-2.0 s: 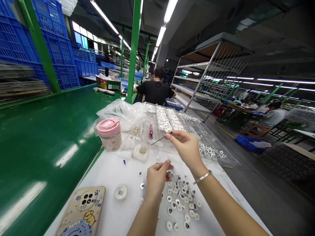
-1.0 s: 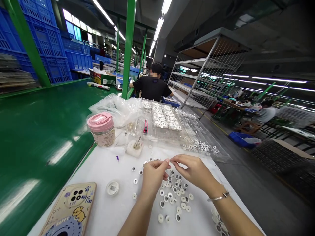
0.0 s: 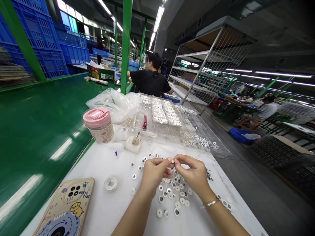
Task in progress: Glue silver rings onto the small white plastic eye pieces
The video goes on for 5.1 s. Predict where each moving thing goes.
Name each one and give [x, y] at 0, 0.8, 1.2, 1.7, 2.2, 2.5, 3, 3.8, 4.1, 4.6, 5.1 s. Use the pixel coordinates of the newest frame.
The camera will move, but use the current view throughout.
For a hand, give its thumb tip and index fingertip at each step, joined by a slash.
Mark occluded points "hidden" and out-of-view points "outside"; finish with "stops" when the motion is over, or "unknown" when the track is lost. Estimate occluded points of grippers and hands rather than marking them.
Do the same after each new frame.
white plastic eye piece: [173, 161] [172, 159] [175, 163] [194, 179] [193, 185] [194, 183] [197, 181] [188, 175] hidden hidden hidden
white plastic eye piece: hidden hidden hidden hidden hidden hidden hidden hidden hidden [216, 204] [191, 179]
left hand: [172, 158]/[174, 162] [172, 156]/[173, 163] [175, 160]/[173, 165] [193, 176]/[193, 179] [195, 184]/[192, 184] [195, 182]/[193, 182] [194, 180]/[198, 179] [170, 157]/[170, 158] [170, 156]/[170, 160] [175, 158]/[175, 170] [193, 178]/[193, 190]
right hand: [177, 162]/[174, 161] [205, 163]/[206, 159] [255, 184]/[261, 193] [194, 183]/[190, 173] [196, 191]/[195, 175] [196, 190]/[196, 175] [196, 187]/[196, 176] [192, 178]/[185, 171] [213, 181]/[211, 182] [221, 209]/[218, 205] [200, 182]/[192, 180]

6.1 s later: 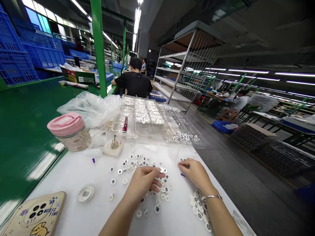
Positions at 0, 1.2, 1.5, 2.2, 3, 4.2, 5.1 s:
white plastic eye piece: [162, 170] [166, 173] [165, 173] [166, 171] [163, 169] [165, 174] [168, 179]
white glue squeeze bottle: [174, 154] [174, 154] [174, 154] [174, 154] [174, 154] [196, 164] [195, 172]
left hand: [163, 167]/[164, 173] [166, 169]/[166, 175] [166, 169]/[164, 175] [165, 167]/[167, 170] [162, 165]/[165, 169] [165, 170]/[167, 183] [168, 176]/[169, 188]
right hand: [181, 165]/[178, 166] [174, 177]/[166, 170] [173, 178]/[166, 169] [170, 172]/[164, 165] [166, 168]/[164, 162] [191, 161]/[187, 160] [191, 168]/[184, 173]

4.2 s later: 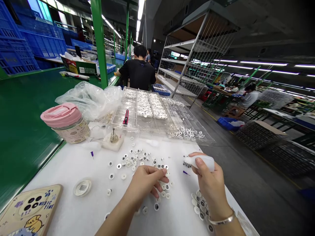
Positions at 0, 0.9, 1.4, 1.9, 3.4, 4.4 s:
white plastic eye piece: [166, 172] [169, 177] stops
white glue squeeze bottle: [202, 163] [200, 172] [198, 173] [201, 173] [197, 178] [202, 175]
left hand: [167, 167]/[168, 180] [170, 174]/[170, 186] stops
right hand: [196, 159]/[191, 158] [196, 168]/[188, 171] [191, 169]/[185, 171] [192, 170]/[202, 185] [188, 174]/[200, 189] [192, 171]/[203, 188]

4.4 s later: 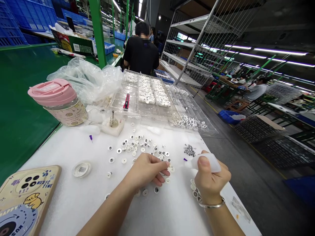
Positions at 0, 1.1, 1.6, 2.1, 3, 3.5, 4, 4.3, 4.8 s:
white plastic eye piece: [170, 165] [170, 165] [170, 165] [171, 164] [171, 164] [171, 164] [171, 163] [166, 157] [151, 143]
white glue squeeze bottle: [209, 163] [207, 165] [208, 166] [213, 167] [211, 167] [211, 164] [224, 160] [211, 147] hidden
left hand: [171, 162]/[169, 172] [173, 162]/[169, 171] [172, 162]/[170, 172] [173, 162]/[170, 172] [172, 160]/[171, 171] [173, 160]/[171, 170] [172, 159]/[171, 170] [170, 155]/[169, 164] [154, 140]/[154, 148]
right hand: [196, 158]/[206, 175] [196, 160]/[205, 176] [197, 160]/[203, 176] [205, 161]/[210, 178] [205, 161]/[207, 176] [204, 159]/[205, 173] [231, 157]/[209, 161] [204, 147]/[209, 136] [170, 145]/[175, 138]

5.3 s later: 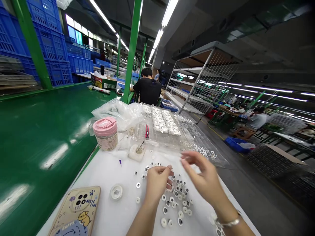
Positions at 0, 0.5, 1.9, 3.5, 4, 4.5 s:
thin metal rod: [142, 145] [141, 145] [190, 160] [139, 144] stops
white plastic eye piece: [170, 167] [169, 172] [172, 167] [180, 174] hidden hidden
left hand: [171, 166]/[172, 172] [169, 169]/[172, 174] [172, 164]/[173, 171] [181, 169]/[178, 179] [186, 172]/[183, 183] [171, 163]/[168, 168]
right hand: [183, 161]/[182, 152] [141, 141]/[141, 142] [198, 159]/[198, 156] unknown

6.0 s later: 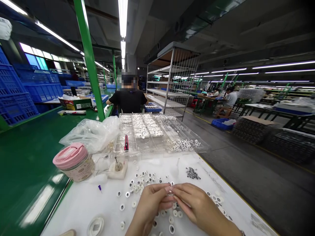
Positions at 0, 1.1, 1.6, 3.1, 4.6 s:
white plastic eye piece: [171, 189] [166, 184] [171, 185] [172, 187] [173, 184]
small silver ring: hidden [182, 174] [176, 184] hidden hidden
left hand: [171, 187]/[171, 186] [167, 183]/[167, 180] [172, 184]/[172, 182] [175, 188]/[174, 186] [172, 182]/[176, 187]
right hand: [181, 195]/[172, 187] [185, 175]/[182, 172] [179, 186]/[174, 183] [179, 190]/[172, 186] [174, 187]/[168, 183]

